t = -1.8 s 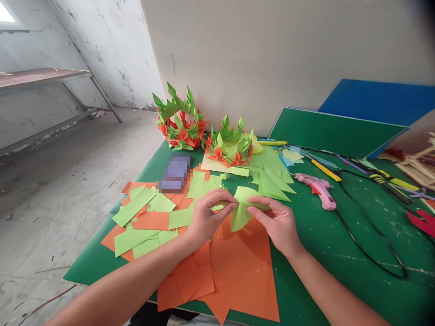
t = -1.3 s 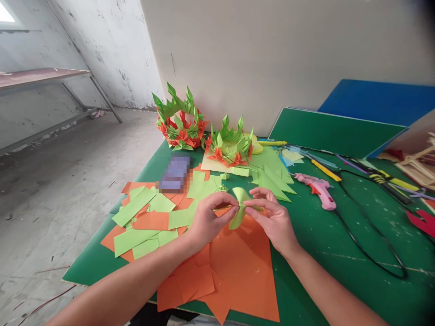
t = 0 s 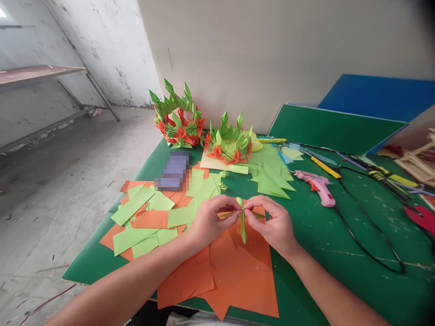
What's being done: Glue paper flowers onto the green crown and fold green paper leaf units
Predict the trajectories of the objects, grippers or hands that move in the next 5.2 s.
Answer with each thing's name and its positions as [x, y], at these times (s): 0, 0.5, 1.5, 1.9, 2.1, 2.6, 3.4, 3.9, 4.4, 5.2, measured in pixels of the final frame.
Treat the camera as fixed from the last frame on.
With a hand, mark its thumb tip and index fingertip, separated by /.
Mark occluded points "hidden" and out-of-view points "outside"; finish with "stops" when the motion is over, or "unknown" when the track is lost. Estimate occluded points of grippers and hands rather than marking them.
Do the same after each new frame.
green folded paper leaf: [242, 218] [243, 223] [241, 217] [244, 221] [245, 224] [239, 206] [236, 206] [233, 205] [236, 202] [238, 204]
left hand: [240, 213]/[239, 213] [238, 215]/[240, 215] [243, 211]/[239, 210] [242, 214]/[238, 215] [241, 214]/[238, 217] [237, 204]/[228, 207] [237, 201]/[229, 196] [240, 210]/[241, 202] [236, 200]/[235, 195] [236, 202]/[236, 196]
right hand: [248, 210]/[246, 212] [248, 213]/[246, 215] [245, 210]/[245, 209] [246, 210]/[244, 211] [245, 210]/[245, 214] [247, 206]/[244, 202] [246, 205]/[246, 211] [245, 203]/[245, 207] [248, 201]/[242, 194] [247, 204]/[245, 199]

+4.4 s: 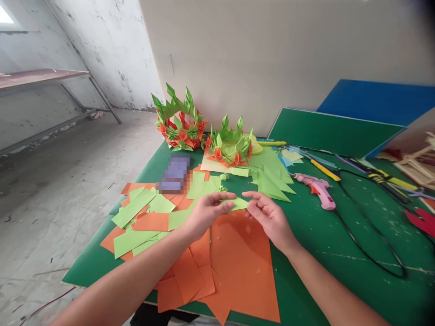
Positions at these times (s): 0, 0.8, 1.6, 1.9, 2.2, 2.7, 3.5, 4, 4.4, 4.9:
green folded paper leaf: [237, 205] [239, 206] [241, 209] [239, 210] [239, 211] [237, 210] [234, 217] [232, 214] [230, 211] [228, 214]
left hand: [237, 202]/[236, 197] [237, 204]/[236, 199] [242, 209]/[240, 204] [242, 210]/[239, 206] [240, 213]/[240, 206] [243, 209]/[240, 203] [242, 210]/[245, 207] [240, 208]/[238, 205] [239, 208]/[235, 202] [236, 206]/[236, 201]
right hand: [249, 204]/[243, 196] [247, 206]/[246, 201] [250, 208]/[249, 206] [248, 209]/[246, 208] [246, 210]/[245, 209] [248, 207]/[245, 207] [245, 210]/[243, 212] [243, 213]/[233, 209] [243, 215]/[231, 207] [244, 216]/[230, 206]

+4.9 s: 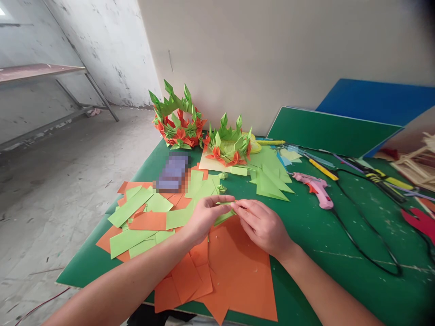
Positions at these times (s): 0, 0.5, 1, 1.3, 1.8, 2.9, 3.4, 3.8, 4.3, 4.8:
green folded paper leaf: [226, 214] [235, 210] [235, 214] [232, 216] [234, 211] [238, 208] [240, 210] [238, 208] [236, 209] [234, 212]
left hand: [234, 205]/[234, 200] [235, 211]/[238, 202] [235, 216]/[235, 202] [238, 215]/[232, 201] [238, 215]/[233, 202] [239, 204]/[234, 207] [240, 207]/[233, 204] [234, 204]/[231, 203] stops
right hand: [242, 215]/[228, 205] [241, 207]/[243, 201] [239, 207]/[245, 215] [239, 207]/[241, 212] [240, 206]/[241, 212] [253, 207]/[247, 205] [254, 204]/[248, 202] [249, 206]/[245, 201] [248, 206]/[246, 206] [244, 209]/[249, 212]

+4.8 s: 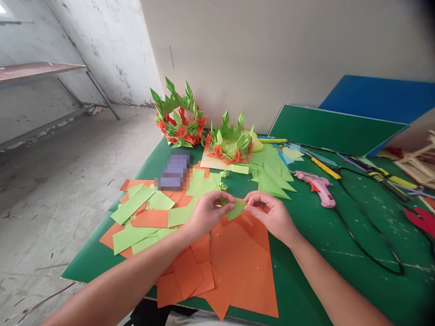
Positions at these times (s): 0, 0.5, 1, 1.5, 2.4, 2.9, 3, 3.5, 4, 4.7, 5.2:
left hand: [236, 205]/[233, 204] [236, 204]/[233, 203] [233, 205]/[236, 208] [236, 208]/[236, 208] [236, 203]/[234, 202] [239, 209]/[236, 206] [237, 210]/[236, 206] [236, 212]/[239, 211] [243, 209]/[240, 211] [244, 210]/[234, 195] [244, 212]/[235, 202]
right hand: [246, 206]/[251, 210] [245, 213]/[250, 208] [246, 214]/[250, 219] [247, 212]/[251, 208] [248, 211]/[248, 199] [247, 214]/[247, 213] [245, 213]/[247, 214] [240, 216]/[243, 218] [240, 216]/[247, 217] [247, 208]/[252, 211] [244, 212]/[250, 214]

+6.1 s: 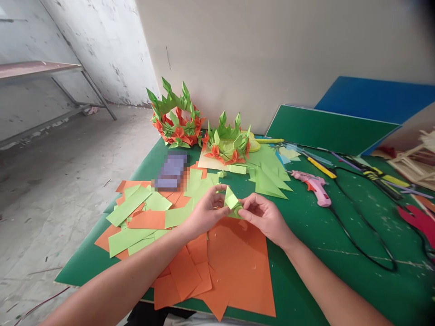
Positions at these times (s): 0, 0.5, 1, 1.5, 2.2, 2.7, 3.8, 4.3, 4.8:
green folded paper leaf: [232, 203] [234, 205] [236, 205] [234, 201] [233, 202] [231, 204] [230, 215] [233, 210] [228, 209]
left hand: [237, 206]/[230, 191] [241, 207]/[238, 204] [242, 211]/[233, 200] [239, 206]/[229, 197] [239, 206]/[230, 199] [241, 208]/[231, 200] [237, 219]/[226, 204] [238, 213]/[238, 210] [233, 213]/[228, 205]
right hand: [240, 210]/[246, 212] [239, 211]/[245, 208] [241, 208]/[245, 206] [238, 212]/[242, 201] [235, 212]/[240, 203] [232, 214]/[237, 204] [240, 218]/[233, 209] [248, 203]/[241, 200] [242, 210]/[234, 208]

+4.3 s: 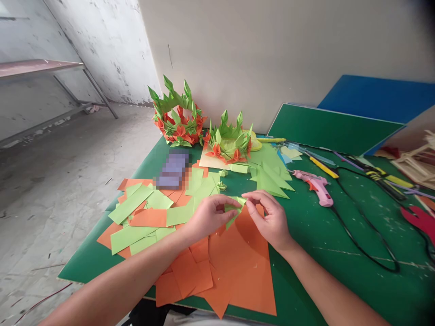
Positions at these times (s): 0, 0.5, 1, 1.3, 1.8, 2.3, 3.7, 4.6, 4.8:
left hand: [239, 212]/[240, 209] [235, 211]/[230, 204] [235, 215]/[234, 208] [234, 217]/[234, 210] [231, 213]/[230, 213] [231, 214]/[238, 215] [231, 208]/[230, 211] [231, 205]/[228, 205] [231, 204]/[231, 206]
right hand: [249, 202]/[243, 199] [244, 209]/[236, 207] [241, 214]/[242, 215] [238, 218]/[239, 217] [242, 213]/[242, 215] [244, 209]/[245, 213] [239, 209]/[240, 212] [240, 206]/[246, 208] [242, 206]/[248, 207]

